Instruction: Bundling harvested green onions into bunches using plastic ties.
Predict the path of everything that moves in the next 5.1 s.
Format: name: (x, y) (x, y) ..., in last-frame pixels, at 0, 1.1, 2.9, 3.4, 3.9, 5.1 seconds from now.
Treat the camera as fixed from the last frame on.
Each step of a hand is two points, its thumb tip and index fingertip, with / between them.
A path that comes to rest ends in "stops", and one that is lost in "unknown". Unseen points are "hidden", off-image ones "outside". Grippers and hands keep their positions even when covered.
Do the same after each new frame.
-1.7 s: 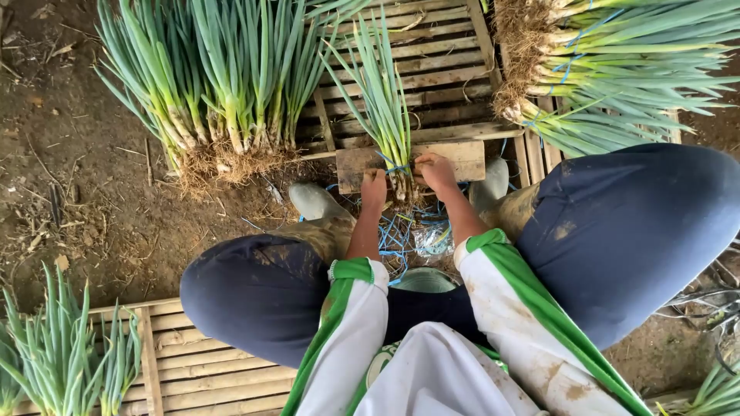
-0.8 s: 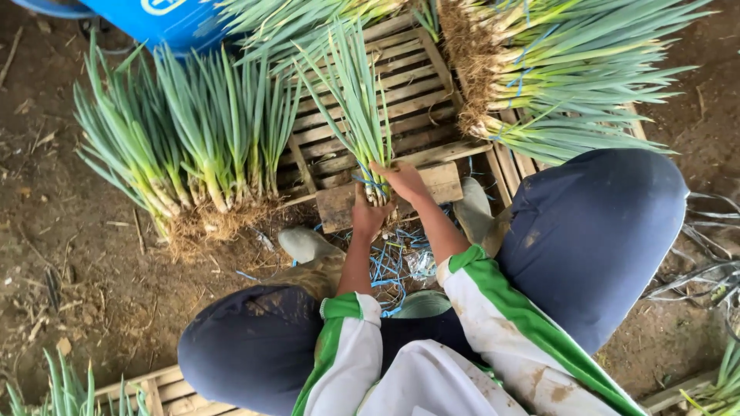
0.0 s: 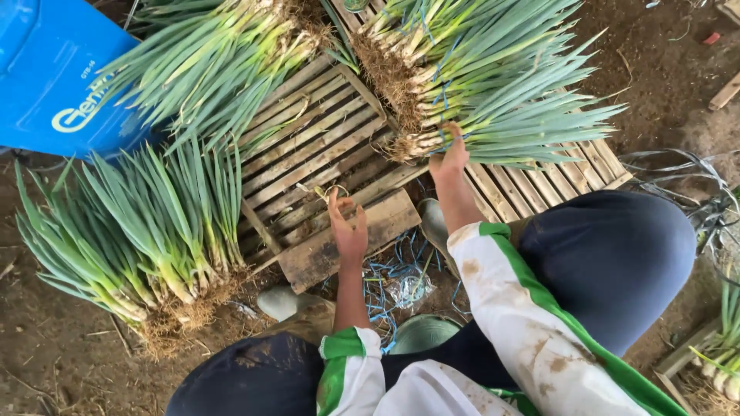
tied bunch of green onions: (486, 139) (470, 170) (470, 170) hidden hidden hidden
blue plastic tie: hidden hidden hidden (294, 261) (286, 191) (294, 242)
left hand: (356, 208)/(334, 189) (289, 171)/(289, 163) (199, 216)/(185, 210) (279, 259)/(286, 248) (279, 222)/(283, 216) (241, 197)/(238, 200)
right hand: (446, 119)/(460, 145) (372, 187)/(377, 197) (343, 299)/(337, 298) (309, 243)/(306, 242) (320, 139)/(315, 128) (306, 247)/(311, 241)

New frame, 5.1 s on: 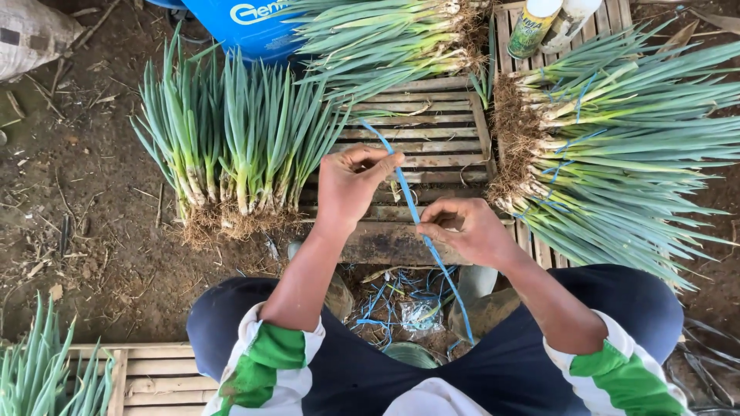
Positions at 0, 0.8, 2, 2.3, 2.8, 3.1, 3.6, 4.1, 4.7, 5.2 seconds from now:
blue plastic tie: (416, 220) (394, 222) (353, 116) (418, 142) (446, 187) (435, 200) (430, 199) (433, 205) stops
left hand: (406, 157)/(399, 157) (351, 129)/(350, 132) (224, 84)/(220, 88) (295, 156)/(285, 134) (428, 180)/(427, 171) (429, 175)/(435, 168) (428, 179)/(431, 173) (432, 180)/(437, 176) (431, 178)/(432, 171) (432, 180)/(433, 182)
right hand: (418, 229)/(420, 227) (409, 245)/(410, 242) (477, 141)/(484, 128) (520, 123)/(538, 117) (457, 166)/(472, 151) (440, 179)/(448, 167) (444, 175)/(446, 171) (448, 173)/(444, 173) (440, 181)/(441, 180) (439, 181)/(438, 184)

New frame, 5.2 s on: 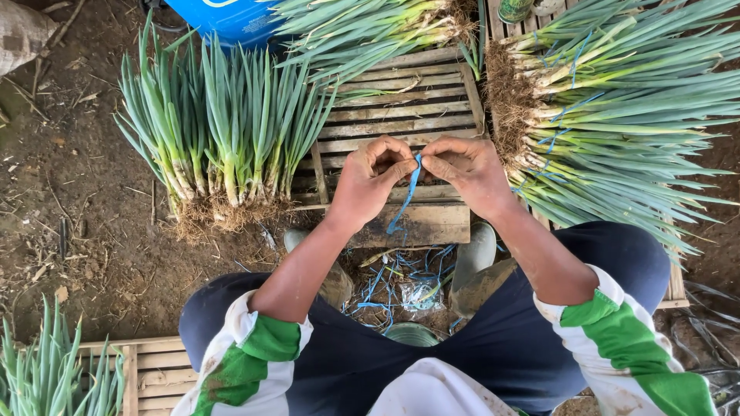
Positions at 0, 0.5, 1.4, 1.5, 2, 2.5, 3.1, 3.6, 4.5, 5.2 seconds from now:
blue plastic tie: (413, 187) (412, 188) (412, 190) (412, 191) (410, 191) (416, 181) (421, 159) (422, 162) (427, 164) (421, 180)

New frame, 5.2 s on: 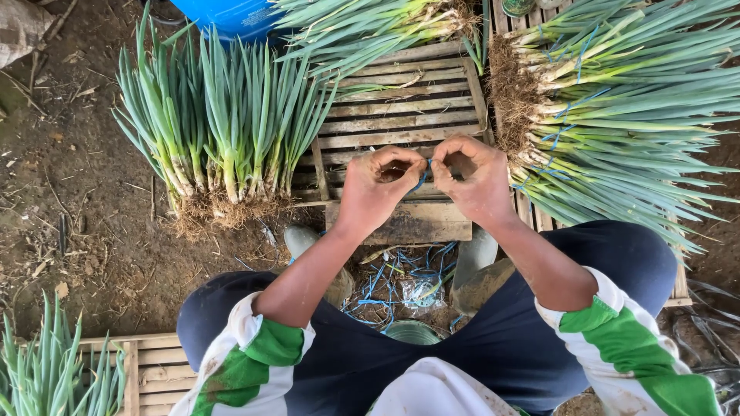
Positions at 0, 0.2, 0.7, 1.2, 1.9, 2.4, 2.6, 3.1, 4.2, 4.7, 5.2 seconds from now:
blue plastic tie: (423, 178) (418, 187) (420, 188) (424, 189) (415, 165) (413, 168) (410, 173) (420, 191) (420, 193) (421, 187) (421, 187)
left hand: (419, 163)/(427, 157) (419, 164)/(426, 157) (425, 167)/(426, 157) (420, 160)/(419, 150) (410, 152)/(407, 144) (408, 156)/(403, 151) (411, 161)/(404, 152) (415, 172)/(404, 167) (409, 176)/(406, 173) (410, 178)/(414, 182) (411, 182)/(411, 190)
right hand: (432, 164)/(435, 164) (434, 161)/(436, 163) (432, 159)/(437, 162) (427, 159)/(432, 149) (410, 179)/(420, 173) (415, 174)/(412, 179) (409, 186)/(411, 180) (429, 174)/(437, 156) (426, 179)/(433, 164) (423, 190)/(431, 180) (421, 191)/(431, 183)

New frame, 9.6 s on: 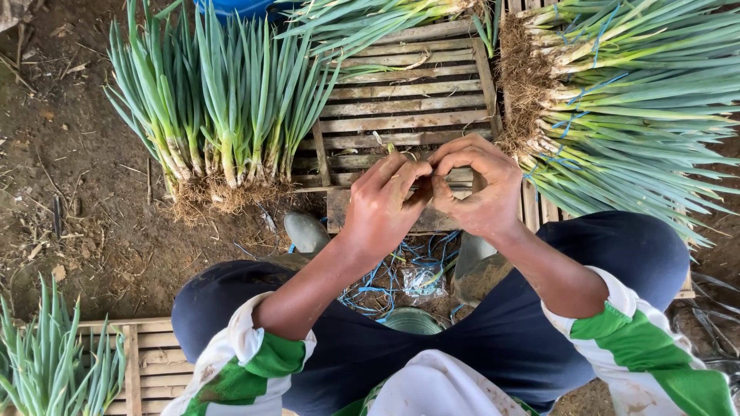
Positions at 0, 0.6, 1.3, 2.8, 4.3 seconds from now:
blue plastic tie: (432, 172) (432, 165) (434, 196) (422, 195) (415, 174)
left hand: (433, 171)/(426, 177) (430, 171)/(430, 165) stops
right hand: (430, 176)/(436, 173) (434, 165)/(446, 157) (441, 163)/(459, 156) (436, 169)/(453, 163) (439, 163)/(441, 161)

